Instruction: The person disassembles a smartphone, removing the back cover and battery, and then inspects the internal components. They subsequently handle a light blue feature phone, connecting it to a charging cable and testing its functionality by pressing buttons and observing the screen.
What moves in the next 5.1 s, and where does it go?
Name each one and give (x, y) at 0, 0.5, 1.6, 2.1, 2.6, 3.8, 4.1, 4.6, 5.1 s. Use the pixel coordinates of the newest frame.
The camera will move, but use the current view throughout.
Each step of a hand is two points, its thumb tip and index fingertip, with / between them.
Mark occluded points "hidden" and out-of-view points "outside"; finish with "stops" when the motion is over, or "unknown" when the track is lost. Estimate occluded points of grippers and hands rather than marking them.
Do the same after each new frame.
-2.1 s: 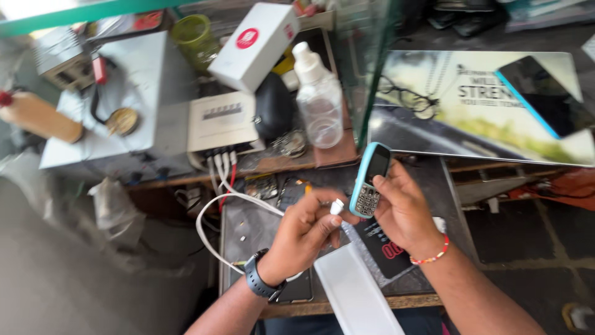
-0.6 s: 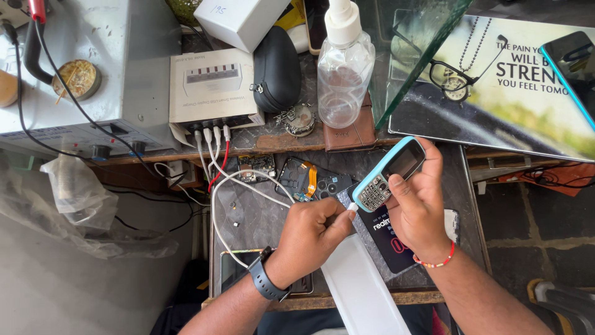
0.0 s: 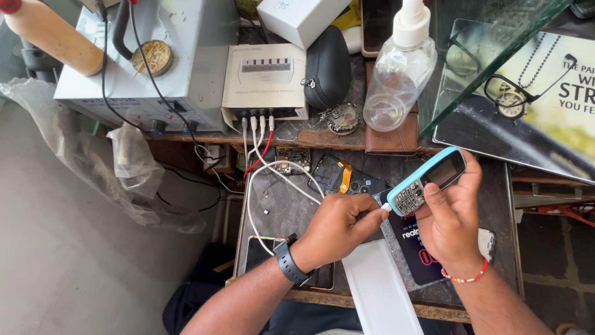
light blue feature phone: (426, 181) (427, 188) (424, 188) (438, 182) (441, 183) (429, 179) (424, 179) (423, 183) (422, 184)
plain white charging cable: (249, 195) (251, 199) (251, 199) (250, 198) (251, 199) (254, 192) (247, 204) stops
left hand: (386, 213)/(374, 220) (396, 220)/(385, 218) (393, 218)/(387, 213) (396, 219)/(383, 223) (398, 224)/(388, 224) (388, 212)/(380, 196) (376, 205)/(372, 191) (382, 210)/(377, 200) (383, 214)/(376, 205)
right hand: (430, 186)/(452, 147) (429, 195)/(459, 153) (425, 204)/(457, 149) (441, 190)/(472, 145) (446, 190)/(473, 149) (428, 185)/(463, 149) (419, 195)/(457, 157) (421, 196)/(449, 158) (420, 196)/(446, 156)

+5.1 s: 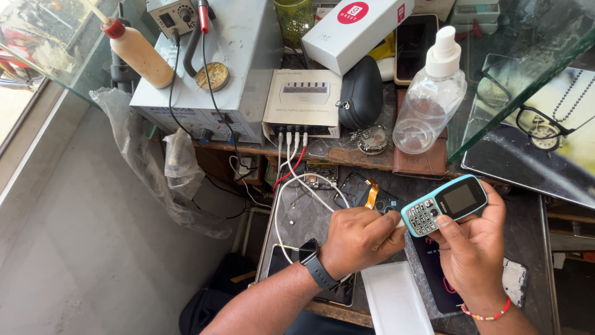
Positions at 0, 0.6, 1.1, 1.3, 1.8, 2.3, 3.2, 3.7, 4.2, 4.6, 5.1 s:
light blue feature phone: (444, 206) (447, 202) (445, 198) (433, 208) (411, 184) stops
plain white charging cable: (277, 209) (287, 199) (294, 191) (288, 193) (291, 192) stops
left hand: (404, 231)/(398, 221) (403, 223)/(401, 216) (412, 227)/(409, 198) (411, 234)/(410, 219) (394, 211)/(395, 200) stops
right hand: (441, 217)/(470, 181) (446, 217)/(477, 179) (451, 211)/(476, 175) (442, 227)/(458, 177) (459, 254)/(456, 189) (455, 231)/(460, 189) (448, 256)/(442, 189) (455, 277)/(441, 194) (459, 282)/(451, 193) (466, 283)/(453, 198) (465, 273)/(460, 192)

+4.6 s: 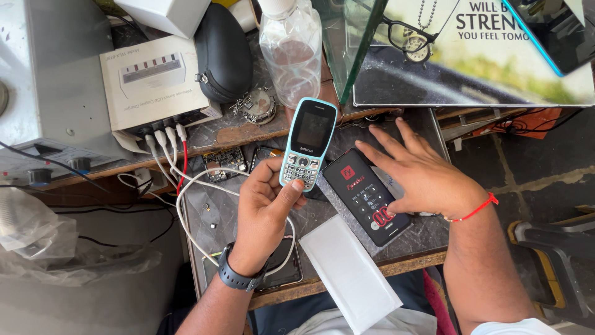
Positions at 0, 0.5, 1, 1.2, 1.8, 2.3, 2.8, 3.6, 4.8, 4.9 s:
light blue feature phone: (308, 144) (307, 146) (324, 158) (336, 157) (351, 157) (363, 145) (355, 145) (346, 151) stops
plain white charging cable: (178, 208) (176, 209) (164, 217) (156, 232) (162, 240) (174, 220) (167, 222) (168, 227) (167, 237) (165, 239)
left hand: (299, 181)/(298, 168) (299, 181)/(298, 167) (313, 194)/(311, 175) (315, 206)/(302, 179) (314, 203)/(304, 198) (306, 196)/(296, 189) (309, 194)/(310, 180) (316, 194)/(306, 202) (315, 198)/(305, 209) (314, 198)/(304, 207)
right hand: (390, 218)/(356, 142) (387, 210)/(360, 134) (345, 181)/(328, 160) (343, 161)/(334, 154) (359, 161)/(348, 155) (372, 147)/(361, 136) (356, 166)/(347, 135) (350, 170)/(358, 110) (343, 179)/(362, 113) (344, 178)/(363, 112)

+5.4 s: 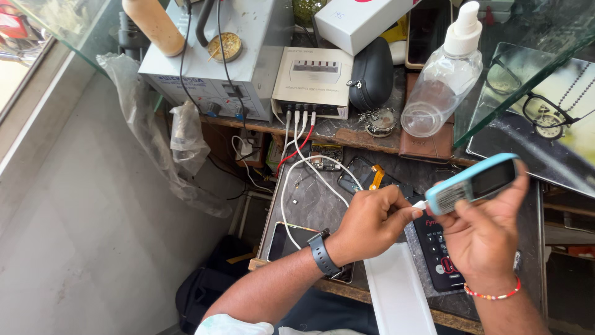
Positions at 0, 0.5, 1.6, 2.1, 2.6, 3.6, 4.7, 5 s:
light blue feature phone: (471, 184) (504, 179) (461, 187) (427, 199) (375, 266) (424, 206) (513, 181) (488, 183)
plain white charging cable: (283, 191) (289, 223) stops
white charging cable with yellow tape: (285, 140) (285, 140) (290, 150) (260, 170) (328, 212) hidden (363, 286) (468, 296)
left hand: (417, 212)/(402, 216) (273, 167)/(274, 161) (284, 163)/(288, 164) (244, 213)/(241, 213) (362, 302)/(360, 295) unknown
right hand: (470, 202)/(518, 161) (488, 198)/(545, 151) (450, 207)/(469, 175) (425, 219)/(411, 203) (386, 286)/(354, 257) (421, 227)/(405, 210) (508, 198)/(499, 183) (492, 201)/(503, 160)

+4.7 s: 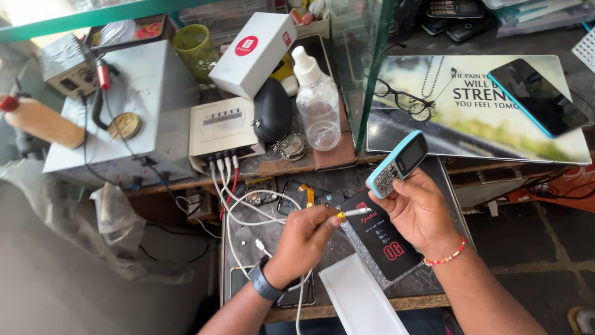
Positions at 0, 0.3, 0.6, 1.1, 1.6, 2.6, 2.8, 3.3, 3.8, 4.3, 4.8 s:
light blue feature phone: (397, 165) (380, 172) (372, 173) (364, 181) (361, 182) (363, 183) (359, 183) (355, 186) (354, 191) (353, 190) (348, 191)
white charging cable with yellow tape: (299, 302) (383, 279) (382, 288) (382, 288) (382, 291) (339, 253) (339, 255) (354, 273) (367, 280) (365, 280) (358, 275)
black smartphone with orange-edged case: (286, 288) (286, 288) (286, 288) (286, 288) (286, 288) (286, 288) (286, 288) (264, 281) (263, 277) (202, 300) (234, 232)
left hand: (337, 218)/(340, 218) (331, 221)/(337, 209) (324, 222)/(331, 212) (328, 226)/(326, 218) (326, 222)/(320, 219) (229, 271)/(226, 263) (219, 287)/(216, 273) (251, 303)/(245, 251) (248, 292)/(249, 244) (186, 305)/(194, 269) (211, 245)/(220, 217)
right hand: (398, 180)/(389, 169) (386, 186)/(387, 149) (378, 187)/(388, 142) (368, 193)/(376, 149) (359, 199)/(383, 149) (361, 201)/(386, 150) (358, 203)/(382, 153) (355, 207)/(375, 154) (354, 213)/(378, 154) (352, 211)/(374, 153) (350, 212)/(365, 155)

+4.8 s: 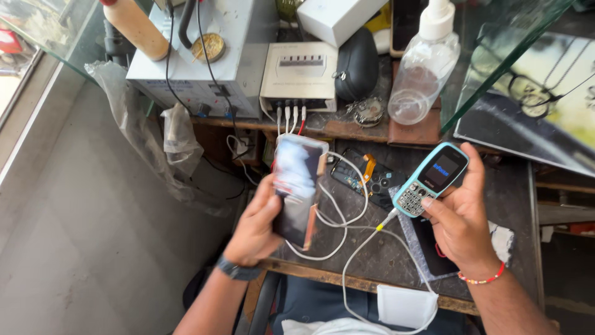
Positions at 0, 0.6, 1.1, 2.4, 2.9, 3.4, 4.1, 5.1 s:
black smartphone with orange-edged case: (298, 191) (332, 117) (344, 123) (346, 138) (343, 152) (334, 163) (347, 155) (290, 270)
left hand: (276, 197)/(286, 172) (340, 159)/(320, 112) (348, 170)/(328, 121) (334, 166)/(334, 128) (344, 163)/(340, 136) (339, 156)/(337, 143) (334, 164)/(339, 138) (293, 266)/(282, 232)

